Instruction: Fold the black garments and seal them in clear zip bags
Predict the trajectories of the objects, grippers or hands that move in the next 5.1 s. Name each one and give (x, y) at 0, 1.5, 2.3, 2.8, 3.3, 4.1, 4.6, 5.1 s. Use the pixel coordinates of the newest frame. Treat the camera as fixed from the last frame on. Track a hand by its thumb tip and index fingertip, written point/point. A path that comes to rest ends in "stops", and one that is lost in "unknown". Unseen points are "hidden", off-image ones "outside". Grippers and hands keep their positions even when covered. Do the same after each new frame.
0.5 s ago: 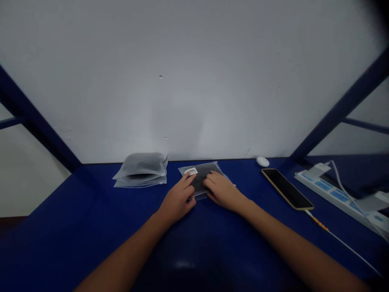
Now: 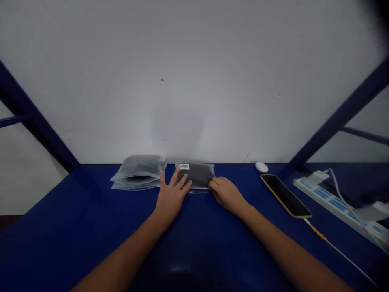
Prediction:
clear zip bag with barcode label: (195, 176) (185, 173) (182, 171) (193, 185) (185, 200) (185, 218) (148, 231) (135, 229)
black garment: (196, 175) (186, 171) (183, 170) (195, 184) (188, 199) (188, 217) (208, 197) (204, 188)
left hand: (181, 189)/(194, 183) (182, 197)/(188, 192) (166, 180)/(167, 170) (183, 197)/(183, 199) (197, 227)/(196, 226) (168, 187)/(170, 194) (135, 202)/(134, 204) (169, 222)/(166, 201)
right hand: (213, 187)/(209, 190) (202, 182)/(201, 170) (200, 177)/(200, 177) (217, 180)/(212, 179) (198, 199)/(192, 189) (202, 207)/(196, 208) (222, 198)/(214, 194) (215, 195)/(206, 179)

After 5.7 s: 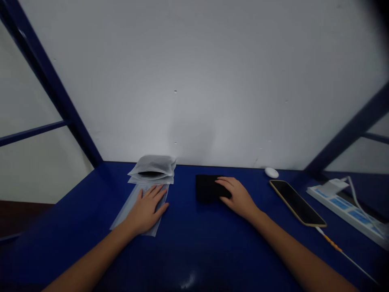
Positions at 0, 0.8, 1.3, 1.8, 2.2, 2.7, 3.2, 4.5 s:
black garment: (211, 188) (223, 192) (225, 183) (226, 194) (236, 194) (235, 183) stops
frosted clear zip bag: (154, 166) (154, 166) (154, 166) (154, 166) (154, 166) (154, 166) (154, 166) (212, 191)
black garment: (153, 170) (153, 170) (153, 170) (153, 170) (153, 170) (153, 170) (153, 170) (212, 191)
left hand: (167, 203)/(168, 190) (179, 185)/(187, 177) (206, 205)/(209, 191) (201, 199)/(202, 204) (197, 171)/(198, 170) (215, 189)/(210, 177) (202, 188)/(204, 182) (189, 176)/(191, 172)
right hand: (222, 194)/(215, 182) (249, 186)/(249, 185) (243, 195)/(241, 184) (263, 207)/(254, 203) (260, 175)/(257, 176) (230, 190)/(232, 176) (223, 184)/(230, 174) (230, 177)/(230, 180)

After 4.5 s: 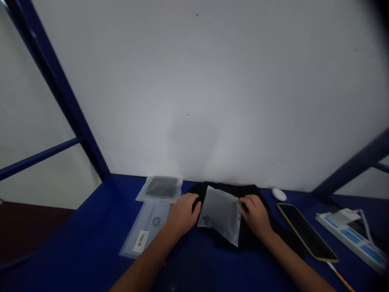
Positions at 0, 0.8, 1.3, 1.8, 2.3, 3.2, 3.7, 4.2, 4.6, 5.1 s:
frosted clear zip bag: (220, 215) (227, 218) (219, 213) (225, 218) (230, 223) (215, 221) (214, 224) (207, 215) (152, 242) (152, 242)
black garment: (220, 215) (224, 219) (237, 208) (248, 216) (242, 222) (248, 201) stops
left hand: (199, 202)/(200, 195) (214, 191)/(218, 196) (197, 194)/(200, 204) (205, 200)/(205, 205) (230, 202)/(229, 209) (220, 189)/(218, 192) (216, 196)/(219, 194) (150, 247)/(153, 229) (124, 239)/(131, 228) (151, 218)/(155, 207)
right hand: (239, 202)/(238, 204) (235, 215)/(231, 206) (244, 206)/(244, 196) (255, 220)/(252, 201) (244, 228)/(244, 214) (229, 242)/(220, 220) (220, 255)/(210, 233) (217, 236)/(207, 230) (155, 279)/(143, 271) (161, 249)/(155, 231)

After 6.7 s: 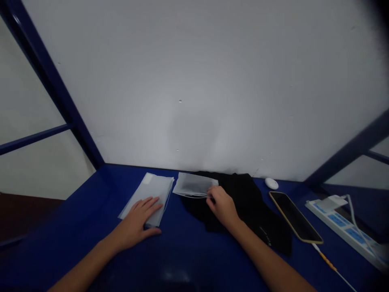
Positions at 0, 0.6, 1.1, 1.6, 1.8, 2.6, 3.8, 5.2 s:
frosted clear zip bag: (148, 199) (153, 192) stops
black garment: (241, 189) (241, 189) (241, 189) (234, 190) (239, 190) (224, 192) (225, 198) (245, 207)
frosted clear zip bag: (195, 186) (184, 198) (167, 174) (165, 182) (162, 180) stops
black garment: (196, 186) (187, 197) (168, 173) (164, 180) stops
left hand: (158, 231)/(164, 205) (163, 210)/(163, 194) (141, 185)/(139, 169) (151, 194)/(153, 188) (191, 213)/(197, 209) (213, 197)/(217, 184) (204, 182)/(201, 188) (203, 166)/(201, 161)
right hand: (211, 197)/(207, 197) (198, 209)/(193, 205) (175, 186)/(172, 186) (215, 189)/(216, 176) (236, 199)/(248, 180) (238, 199)/(247, 184) (264, 200)/(264, 194) (314, 195)/(313, 187)

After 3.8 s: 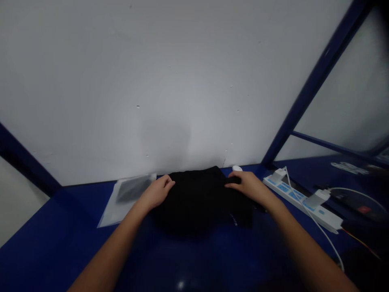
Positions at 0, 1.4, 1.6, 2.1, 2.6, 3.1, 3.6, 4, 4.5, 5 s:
black garment: (199, 193) (212, 197) (205, 199) (194, 195) (201, 199) (210, 191) (202, 197) (200, 196) (196, 192) (194, 195)
left hand: (174, 182)/(172, 189) (161, 167)/(162, 162) (164, 162)/(164, 162) (179, 231)/(184, 210) (173, 197)/(179, 197) (166, 147)/(166, 154) (182, 178)/(184, 172) (172, 175)/(174, 174) (191, 181)/(192, 175) (193, 191)/(191, 181)
right hand: (228, 186)/(228, 181) (253, 172)/(254, 166) (228, 158)/(229, 160) (211, 211)/(208, 201) (235, 204)/(226, 202) (261, 142)/(262, 141) (212, 169)/(211, 165) (221, 168)/(222, 168) (202, 177)/(200, 171) (209, 189)/(215, 178)

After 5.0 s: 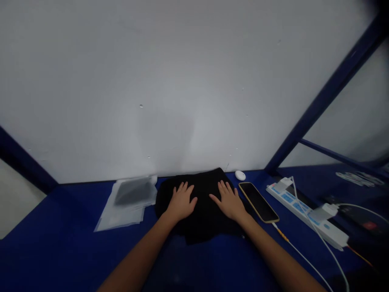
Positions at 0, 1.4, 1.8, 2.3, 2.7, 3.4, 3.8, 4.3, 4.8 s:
frosted clear zip bag: (134, 192) (132, 192) (128, 190) (140, 191) (168, 203) (181, 201) (181, 201) (137, 191) (118, 208)
black garment: (133, 192) (132, 192) (131, 192) (142, 193) (169, 202) (179, 202) (181, 204) (198, 192) (196, 193)
left hand: (194, 197)/(192, 186) (143, 205)/(141, 201) (130, 189)/(135, 187) (140, 189)/(144, 189) (179, 190)/(184, 191) (169, 194)/(168, 187) (167, 189)/(166, 197) (120, 182)/(120, 188) (125, 199)/(123, 188)
right hand: (210, 195)/(217, 183) (168, 195)/(158, 184) (170, 194)/(171, 181) (167, 190)/(167, 182) (181, 186)/(182, 174) (184, 198)/(187, 195) (186, 199)/(183, 189) (197, 186)/(194, 179) (190, 190)/(192, 189)

